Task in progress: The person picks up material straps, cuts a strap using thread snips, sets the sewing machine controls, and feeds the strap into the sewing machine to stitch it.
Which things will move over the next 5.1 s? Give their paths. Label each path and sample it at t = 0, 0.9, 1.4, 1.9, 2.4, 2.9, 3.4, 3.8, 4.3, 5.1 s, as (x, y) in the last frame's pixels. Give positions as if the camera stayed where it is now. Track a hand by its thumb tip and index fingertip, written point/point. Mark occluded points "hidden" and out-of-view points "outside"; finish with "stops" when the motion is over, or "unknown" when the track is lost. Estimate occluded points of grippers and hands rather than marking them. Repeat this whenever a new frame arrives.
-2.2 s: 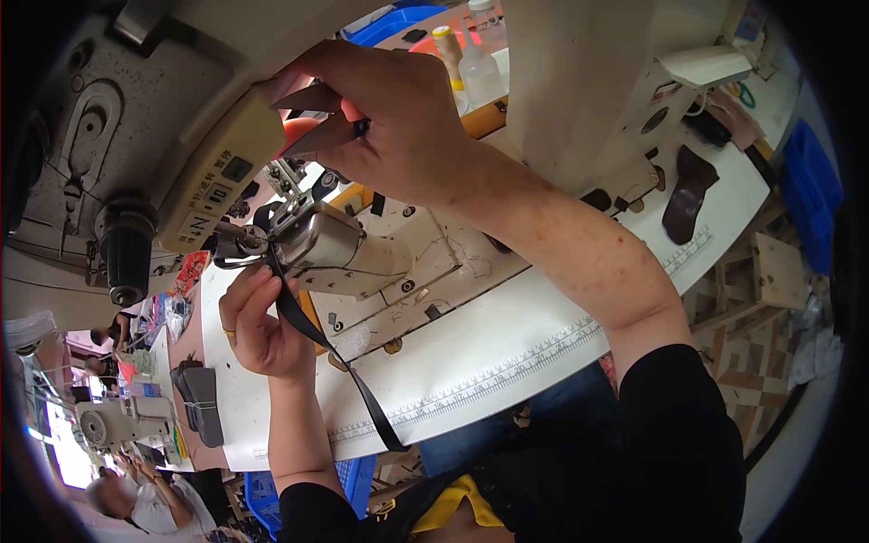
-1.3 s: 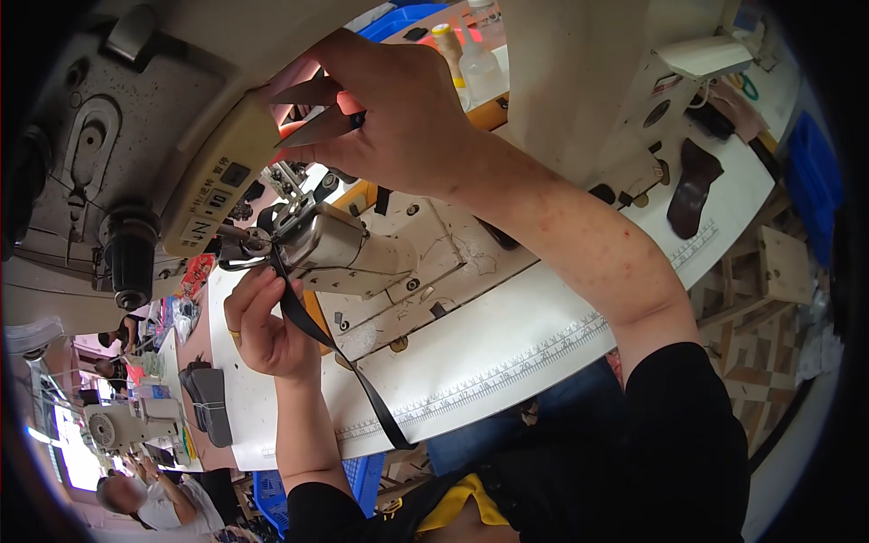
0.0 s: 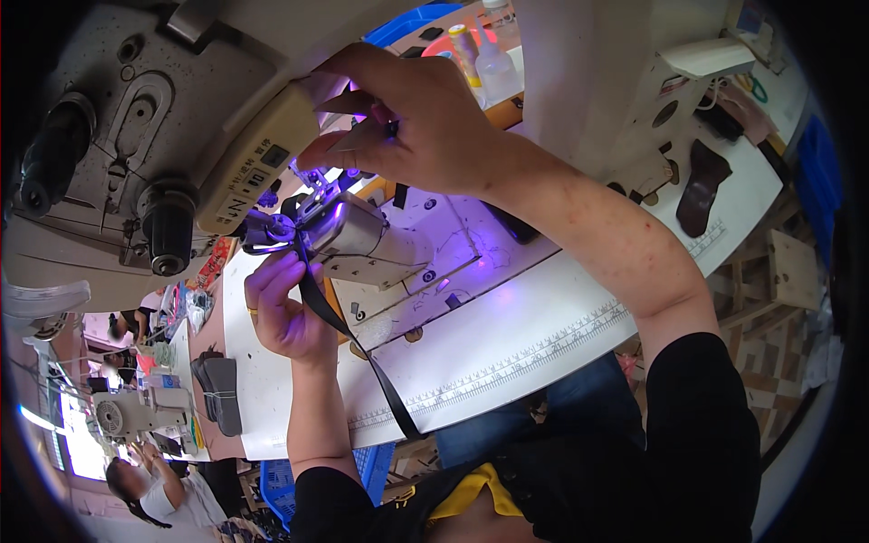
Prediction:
long black strap: (322, 307) (320, 309) (318, 310) (318, 309) (321, 312) (320, 311) (323, 311) (338, 312) (353, 311) (357, 313)
metal thread snips: (358, 122) (354, 120) (346, 146) (347, 144) (347, 138) (342, 143) (350, 134) (441, 132) (398, 316) (408, 350)
left hand: (317, 263)/(301, 264) (317, 266)/(298, 267) (307, 267)/(294, 265) (314, 267)/(297, 268) (312, 268)/(296, 264) (309, 267)/(297, 265) (317, 268)/(299, 264) (327, 261)/(308, 263) (344, 263)/(325, 259) (342, 259)/(324, 256)
right hand: (312, 166)/(312, 89) (313, 150)/(310, 98) (316, 163)/(299, 120) (313, 163)/(297, 127) (332, 145)/(295, 94) (321, 155)/(311, 121) (318, 163)/(305, 112) (358, 153)/(345, 100) (362, 328)/(372, 338) (374, 367)/(373, 375)

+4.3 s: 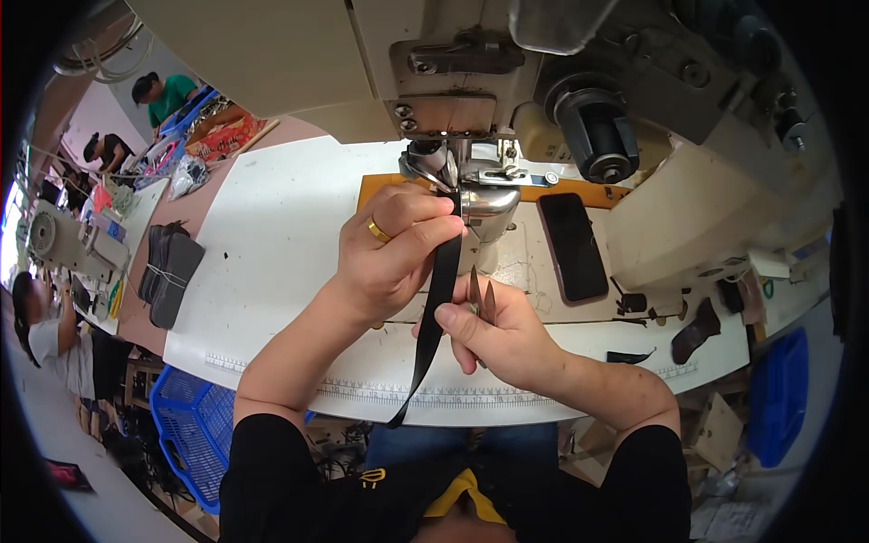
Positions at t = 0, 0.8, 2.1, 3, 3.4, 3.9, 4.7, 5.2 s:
metal thread snips: (482, 310) (473, 345) (467, 358) (466, 373) (462, 380) (459, 387) (454, 392) (452, 393)
right hand: (443, 304)/(437, 316) (433, 346)/(416, 352) (429, 364)/(408, 368) (425, 381)/(408, 386) (422, 387)/(408, 395) (421, 394)/(407, 400) (415, 399)/(412, 414) (415, 403)/(408, 414)

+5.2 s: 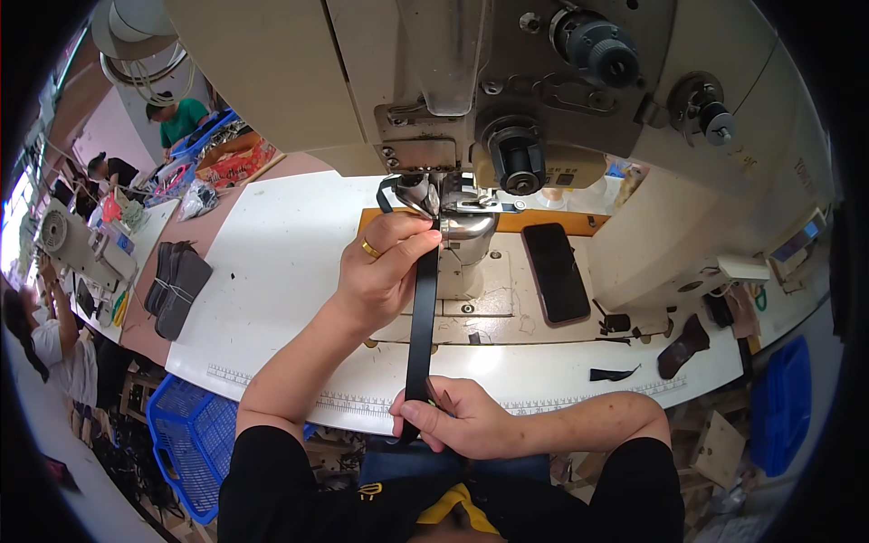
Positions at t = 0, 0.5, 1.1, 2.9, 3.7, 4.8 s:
metal thread snips: (437, 399) (437, 402) (437, 405) (434, 404) (434, 417) (432, 422)
right hand: (403, 405)/(396, 418) (402, 407)/(394, 418) (403, 412)/(394, 421) (402, 410)/(396, 424) (400, 418)/(398, 431) (398, 426)/(395, 433)

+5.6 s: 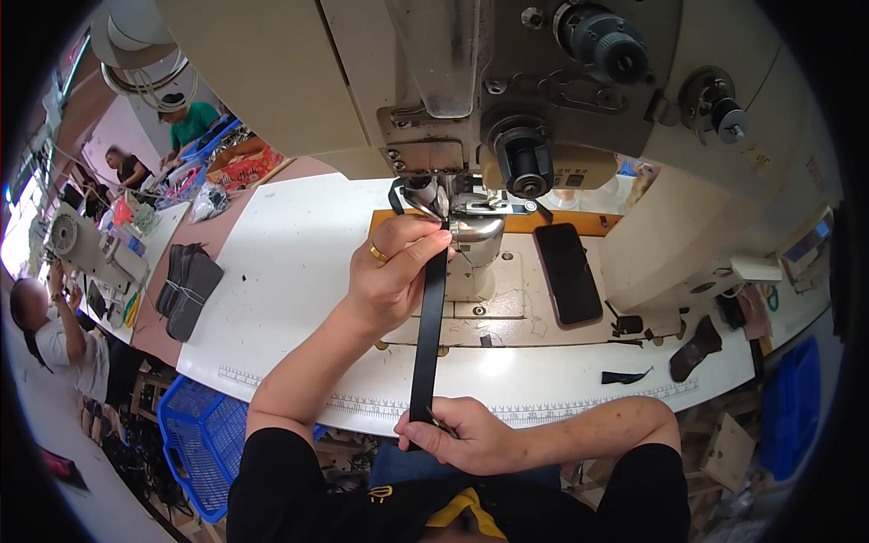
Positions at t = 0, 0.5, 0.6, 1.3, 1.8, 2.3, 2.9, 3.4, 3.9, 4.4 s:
left hand: (447, 251)/(450, 234) (442, 248)/(449, 235) (441, 248)/(449, 235) (436, 248)/(448, 233) (436, 249)/(448, 234) (436, 243)/(445, 230) (430, 246)/(448, 231) (434, 244)/(445, 229) (441, 247)/(449, 230) (444, 248)/(452, 228)

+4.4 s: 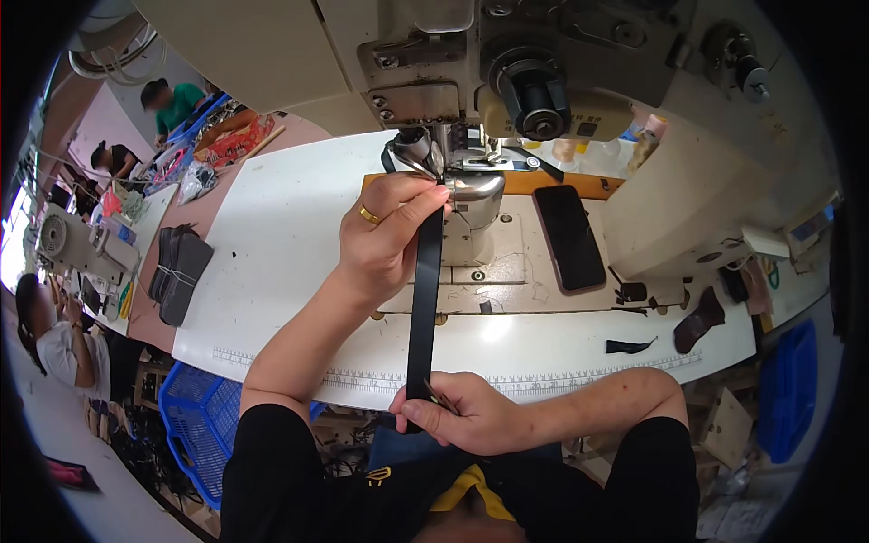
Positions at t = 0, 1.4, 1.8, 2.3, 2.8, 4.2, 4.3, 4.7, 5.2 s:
long black strap: (426, 282) (427, 287) (430, 289) (426, 286) (447, 287) (433, 282) stops
metal thread snips: (440, 399) (440, 404) (444, 405) (442, 395) (467, 374) (450, 394) (450, 397) stops
right hand: (405, 406)/(397, 415) (408, 414)/(393, 414) (412, 413)/(397, 416) (410, 403)/(399, 407) (430, 386)/(420, 396) (414, 403)/(402, 406) (416, 406)/(404, 411) (410, 408)/(399, 414) (413, 411)/(393, 411)

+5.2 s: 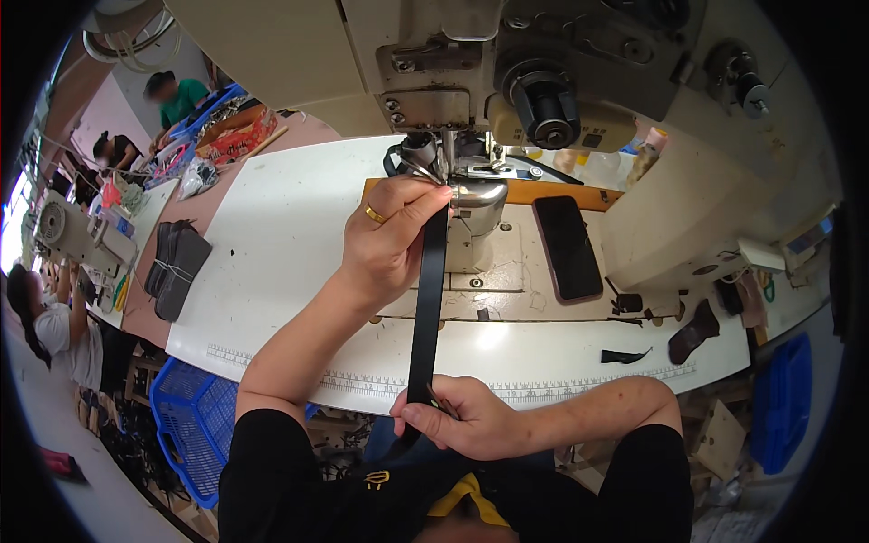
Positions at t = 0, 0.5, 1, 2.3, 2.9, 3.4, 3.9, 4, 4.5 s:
metal thread snips: (441, 403) (437, 409) (414, 401) (433, 402) (441, 401) (443, 406) (447, 391) (446, 393) (445, 410)

